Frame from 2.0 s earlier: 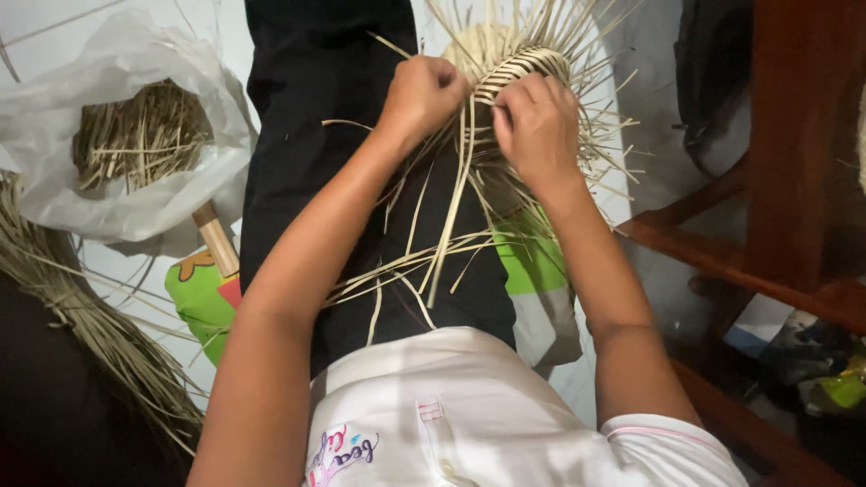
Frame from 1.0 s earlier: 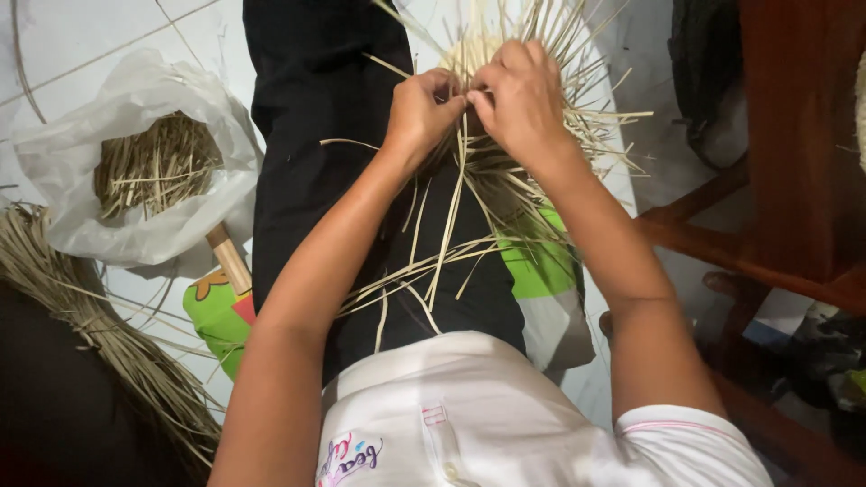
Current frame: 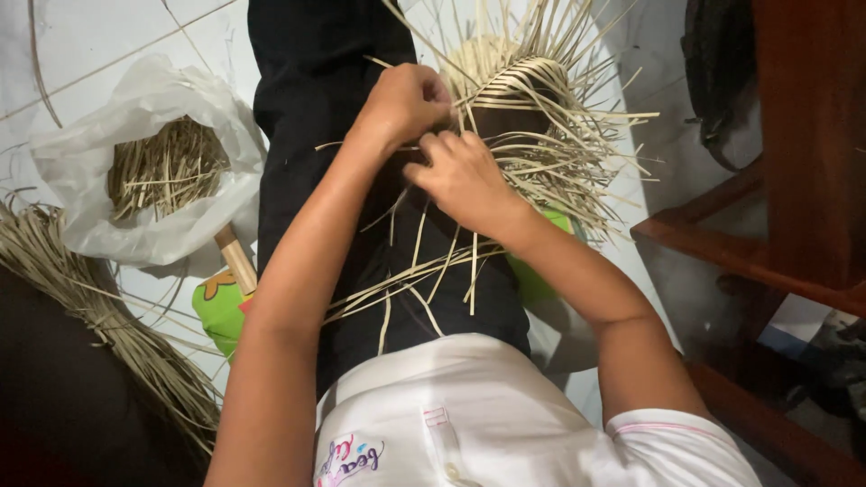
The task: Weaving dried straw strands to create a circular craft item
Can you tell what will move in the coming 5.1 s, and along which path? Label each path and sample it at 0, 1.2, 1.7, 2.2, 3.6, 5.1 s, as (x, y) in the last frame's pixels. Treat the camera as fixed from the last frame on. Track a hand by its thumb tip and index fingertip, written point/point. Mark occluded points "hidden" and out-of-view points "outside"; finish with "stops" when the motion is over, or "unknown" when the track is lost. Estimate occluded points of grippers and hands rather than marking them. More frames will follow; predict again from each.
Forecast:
left hand: (451, 107)/(441, 106) (438, 107)/(462, 99) (444, 103)/(454, 102) (446, 97)/(450, 101) (457, 103)/(452, 110) (468, 93)/(461, 99)
right hand: (426, 173)/(410, 166) (456, 88)/(467, 80) (454, 88)/(468, 82) (454, 88)/(469, 83) (457, 74)/(461, 74) (473, 89)/(482, 83)

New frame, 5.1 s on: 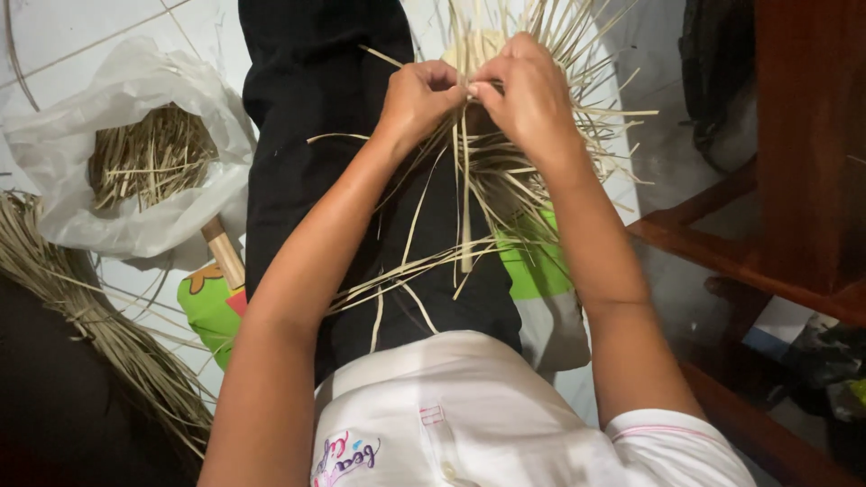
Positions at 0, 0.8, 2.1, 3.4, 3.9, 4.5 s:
left hand: (466, 90)/(459, 95) (470, 85)/(453, 98) (469, 89)/(457, 91) (444, 91)/(449, 92) stops
right hand: (472, 86)/(480, 81) (468, 142)/(472, 139) (472, 85)/(479, 76) (458, 124)/(445, 115) (449, 64)/(460, 61) (455, 104)/(461, 100)

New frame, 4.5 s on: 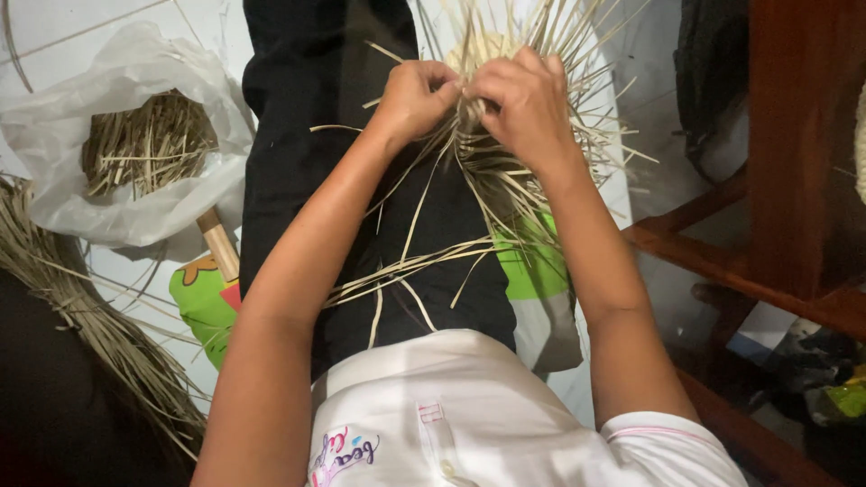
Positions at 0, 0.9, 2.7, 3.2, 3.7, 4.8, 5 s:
partly woven circular straw piece: (514, 97) (518, 98) (516, 99) (532, 101) (518, 101) (488, 115) (488, 115)
left hand: (455, 87)/(459, 89) (470, 86)/(468, 92) (479, 77)/(460, 90) (497, 76)/(464, 20) (396, 257)/(409, 245) (315, 322)/(325, 296) (341, 263)/(321, 253)
right hand: (464, 101)/(470, 97) (488, 63)/(500, 63) (508, 43)/(520, 40) (636, 45)/(647, 31) (540, 80)/(540, 72) (404, 275)/(409, 268) (409, 273)/(404, 258)

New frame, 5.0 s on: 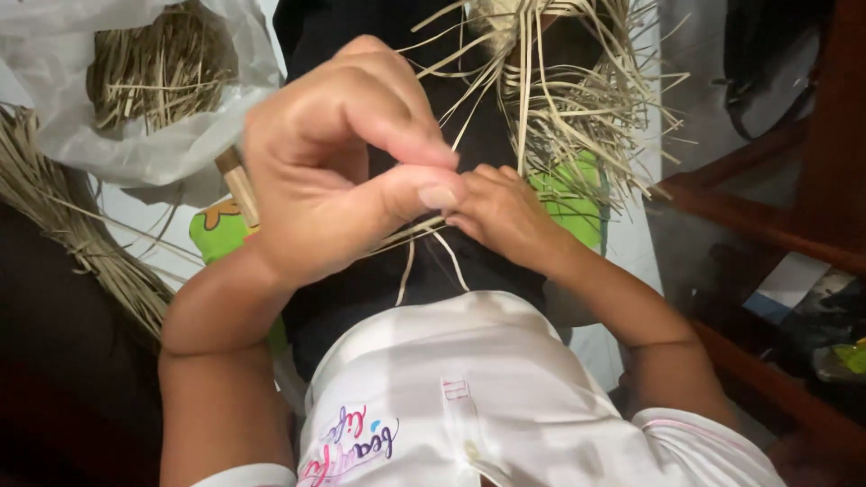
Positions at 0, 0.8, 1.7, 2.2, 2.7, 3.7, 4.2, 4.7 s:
long dried straw strand: (422, 227) (554, 88) outside outside (442, 93) (414, 65) (512, 118) (590, 58)
left hand: (461, 172)/(438, 160) (553, 91)/(558, 71) (301, 14)/(307, 15) (230, 13)/(229, 13) (472, 125)/(474, 111) outside (493, 87)/(501, 53) (465, 83)/(472, 83)
right hand: (450, 221)/(446, 205) (576, 67)/(579, 64) outside (680, 48)/(656, 69) (478, 119)/(479, 115) (519, 144)/(522, 147) (564, 135)/(565, 133) (724, 37)/(731, 36)

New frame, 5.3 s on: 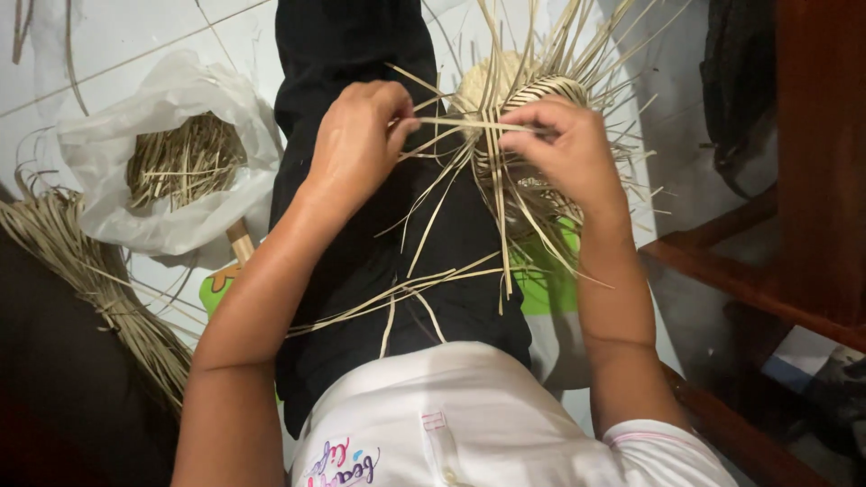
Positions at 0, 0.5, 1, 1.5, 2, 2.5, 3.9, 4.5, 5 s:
long dried straw strand: (474, 124) (467, 113) (454, 109) (466, 118) (490, 121) hidden hidden hidden hidden
left hand: (415, 127)/(404, 122) (371, 130)/(377, 125) (344, 95)/(349, 90) (431, 94)/(434, 80) (478, 106)/(481, 109) (468, 104)/(465, 111) (479, 107)/(468, 122) (470, 107)/(474, 108) (478, 100)/(483, 102)
right hand: (504, 137)/(503, 127) (514, 107)/(519, 116) (509, 121)/(509, 126) (509, 129)/(507, 132) (519, 113)/(522, 120) (549, 84)/(564, 85) (494, 88)/(492, 90) (488, 95)/(499, 96) (489, 88)/(489, 91)

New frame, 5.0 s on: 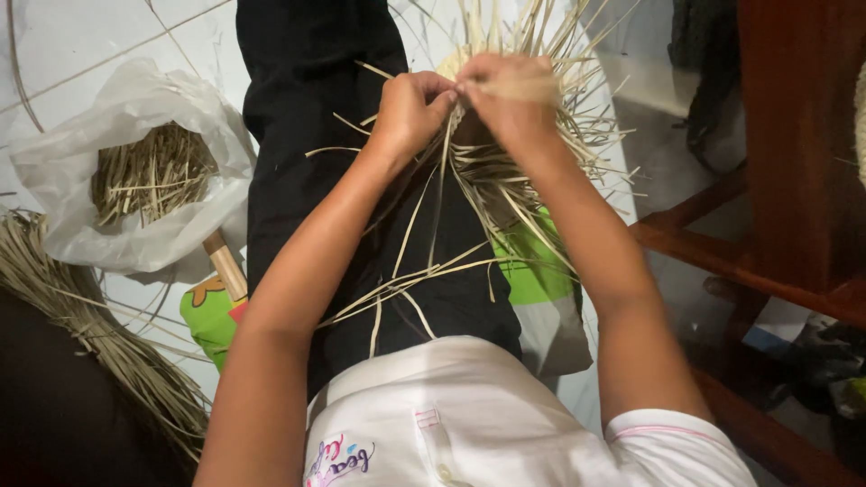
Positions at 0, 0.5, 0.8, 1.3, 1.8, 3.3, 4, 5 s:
left hand: (451, 94)/(456, 95) (455, 90)/(457, 99) (456, 94)/(462, 96) (459, 92)/(458, 106) (461, 89)/(457, 104) (471, 92)/(452, 91) (473, 96)/(450, 96) (462, 103)/(455, 93)
right hand: (460, 81)/(460, 84) (469, 94)/(470, 94) (465, 78)/(465, 76) (468, 98)/(466, 100) (478, 102)/(474, 97) (502, 159)/(498, 136) (566, 265)/(561, 265) (575, 153)/(557, 157)

